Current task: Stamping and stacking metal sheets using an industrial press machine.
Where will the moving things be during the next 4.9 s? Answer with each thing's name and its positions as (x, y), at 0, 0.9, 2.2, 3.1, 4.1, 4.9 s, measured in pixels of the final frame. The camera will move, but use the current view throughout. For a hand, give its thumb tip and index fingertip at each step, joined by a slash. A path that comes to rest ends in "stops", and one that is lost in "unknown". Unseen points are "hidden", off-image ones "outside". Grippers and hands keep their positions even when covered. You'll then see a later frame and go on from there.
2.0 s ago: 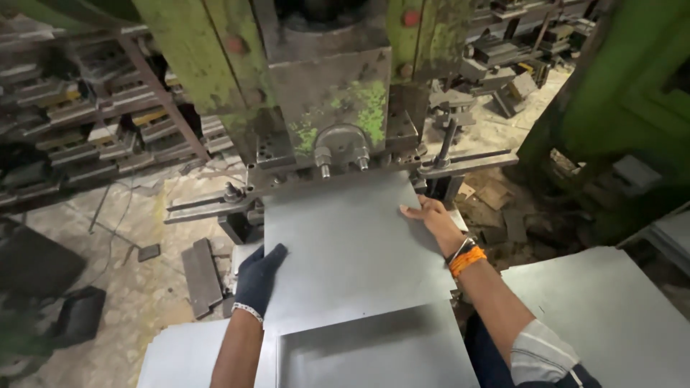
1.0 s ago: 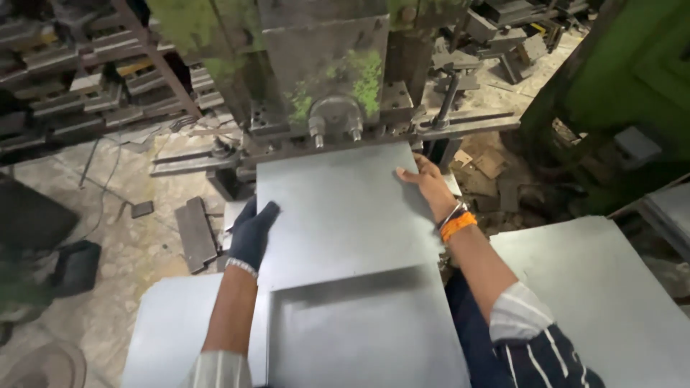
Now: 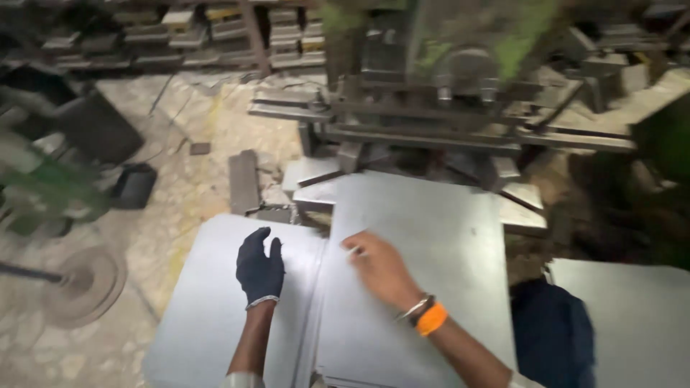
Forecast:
grey metal sheet: (237, 307) (211, 293) (420, 209) (413, 200) (412, 199) (407, 266)
left hand: (274, 245)/(265, 232) (125, 262)/(124, 287) (348, 197)/(343, 188) (352, 172)/(344, 170) (361, 168)/(347, 163) (257, 238)/(255, 226)
right hand: (358, 260)/(346, 249) (297, 271)/(295, 244) (496, 193)/(502, 180) (485, 179)/(491, 178) (483, 178)/(486, 169) (387, 251)/(387, 228)

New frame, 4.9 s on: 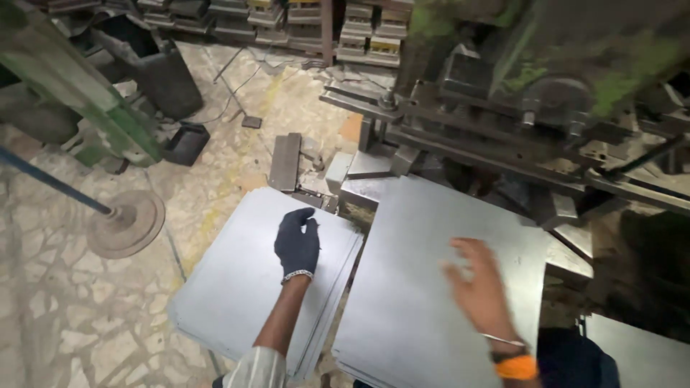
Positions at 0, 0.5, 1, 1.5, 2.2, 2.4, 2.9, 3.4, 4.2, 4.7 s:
grey metal sheet: (264, 280) (262, 287) (263, 278) (266, 281) (313, 245) (405, 255) (475, 219) (487, 211) (483, 220) (485, 300)
left hand: (312, 225)/(312, 213) (231, 238)/(204, 250) (209, 246)/(203, 247) (235, 234)/(204, 246) (233, 198)/(235, 210) (315, 233)/(316, 213) (412, 184)/(400, 175) (420, 170)/(407, 164) (428, 170)/(407, 165) (410, 263)/(399, 226)
right hand: (445, 269)/(449, 246) (310, 290)/(301, 280) (319, 277)/(311, 276) (320, 282)/(313, 278) (381, 271)/(385, 247) (486, 281)/(493, 281) (554, 222)/(558, 213) (561, 200)/(567, 204) (558, 205)/(557, 200) (562, 310)/(575, 279)

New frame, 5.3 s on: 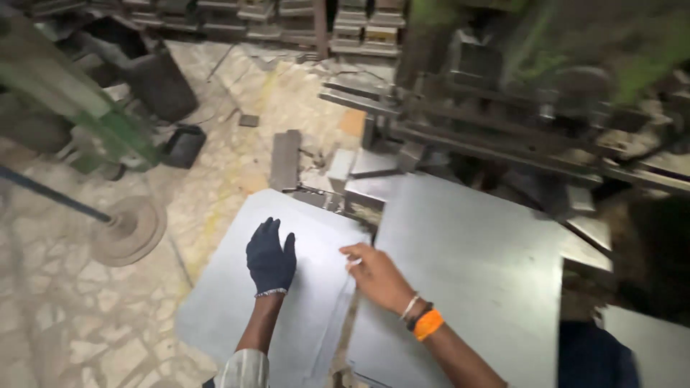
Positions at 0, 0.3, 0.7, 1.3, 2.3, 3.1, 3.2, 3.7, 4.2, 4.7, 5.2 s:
grey metal sheet: (270, 291) (260, 296) (244, 280) (436, 246) (457, 204) (455, 202) (453, 203) (417, 308) stops
grey metal sheet: hidden hidden hidden (263, 264) (263, 264) (263, 264) (263, 264) (263, 264) (263, 264) (238, 274) (369, 248)
left hand: (292, 235)/(278, 220) (239, 247)/(201, 248) (185, 227)/(175, 245) (362, 238)/(365, 232) (402, 167)/(392, 160) (416, 160)/(397, 153) (419, 165)/(399, 153) (353, 246)/(350, 225) (250, 243)/(219, 238) (179, 229)/(171, 249) (287, 210)/(296, 204)
right hand: (352, 270)/(341, 254) (311, 285)/(309, 273) (308, 276)/(335, 255) (525, 246)/(524, 237) (548, 182)/(550, 182) (541, 177)/(542, 172) (545, 187)/(548, 179) (517, 288)/(530, 269) (301, 282)/(300, 266) (310, 251)/(321, 255) (444, 253)/(450, 226)

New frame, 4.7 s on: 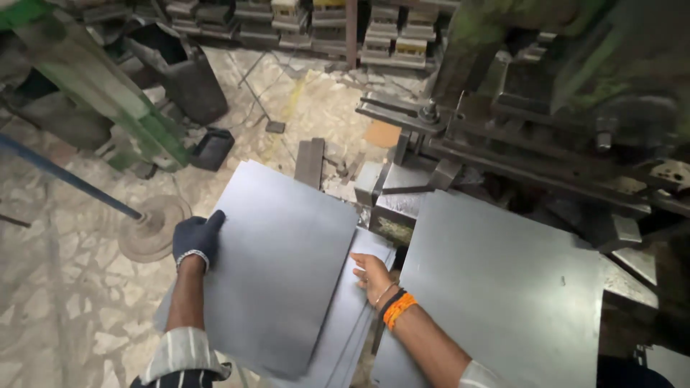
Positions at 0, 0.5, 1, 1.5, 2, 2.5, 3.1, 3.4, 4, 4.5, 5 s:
grey metal sheet: (275, 267) (421, 257) (509, 219) (517, 212) (509, 217) (517, 224) (482, 299) (495, 296) (491, 302) outside outside
left hand: (224, 217)/(212, 235) (340, 210)/(347, 204) (466, 200)/(435, 185) (464, 179)/(445, 176) (463, 178)/(444, 178) (487, 186)/(463, 168) (432, 274)/(412, 238) (459, 263)/(431, 236) unknown
right hand: (350, 253)/(357, 257) (505, 273)/(511, 245) (592, 221)/(590, 215) (597, 205)/(599, 198) (591, 206)/(593, 201) (592, 212)/(602, 198) (564, 312)/(576, 299) (581, 311)/(577, 295) (595, 329)/(589, 333) outside outside

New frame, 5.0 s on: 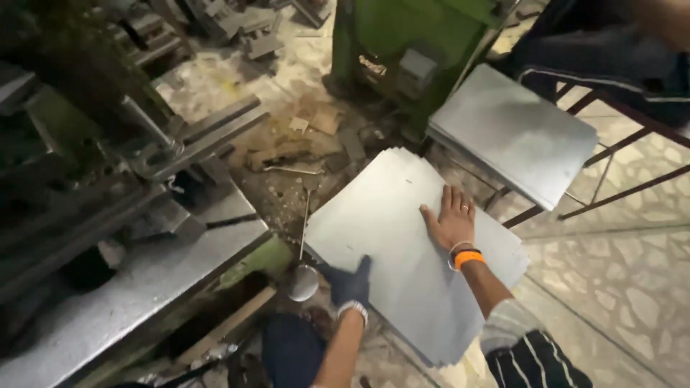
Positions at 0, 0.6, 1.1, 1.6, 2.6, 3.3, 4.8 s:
grey metal sheet: (412, 253) (395, 230) stops
grey metal sheet: outside outside outside outside outside (156, 303) (197, 362)
left hand: (367, 248)/(326, 256) (291, 276)/(285, 272) outside outside outside (58, 356)/(50, 352) outside
right hand: (421, 198)/(447, 179) (307, 277)/(306, 256) outside outside (209, 328)/(214, 286) (177, 232)/(197, 229) (238, 308)/(240, 291)

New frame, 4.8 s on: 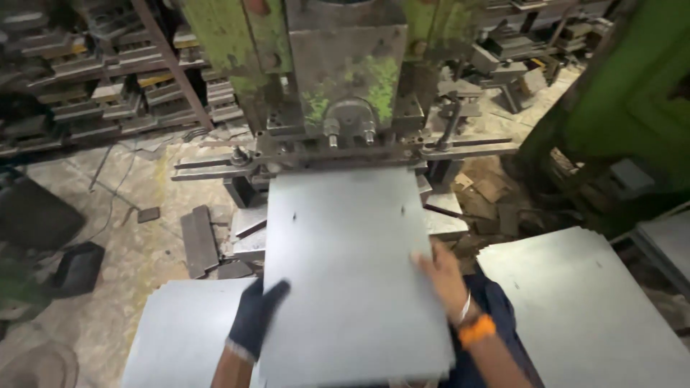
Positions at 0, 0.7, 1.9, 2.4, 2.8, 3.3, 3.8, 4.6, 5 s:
grey metal sheet: (350, 275) (354, 314) (359, 333) (359, 333) (359, 333) (359, 333) (359, 333) hidden hidden
grey metal sheet: (189, 339) (189, 339) (223, 313) (349, 243) (355, 215) (353, 217) (351, 223) (337, 301) (337, 301)
left hand: (288, 287)/(280, 272) (243, 294)/(252, 290) (146, 337)/(153, 319) (287, 240)/(282, 231) (292, 202)/(282, 201) (295, 199)/(287, 199) (294, 198)/(284, 196) (221, 288)/(219, 277) (167, 339)/(128, 351)
right hand: (413, 258)/(415, 249) (391, 287)/(419, 256) (320, 300)/(332, 268) (415, 211)/(420, 198) (407, 182)/(409, 174) (405, 183)/(410, 183) (410, 182)/(412, 172) (356, 273)/(353, 255) (238, 335)/(245, 321)

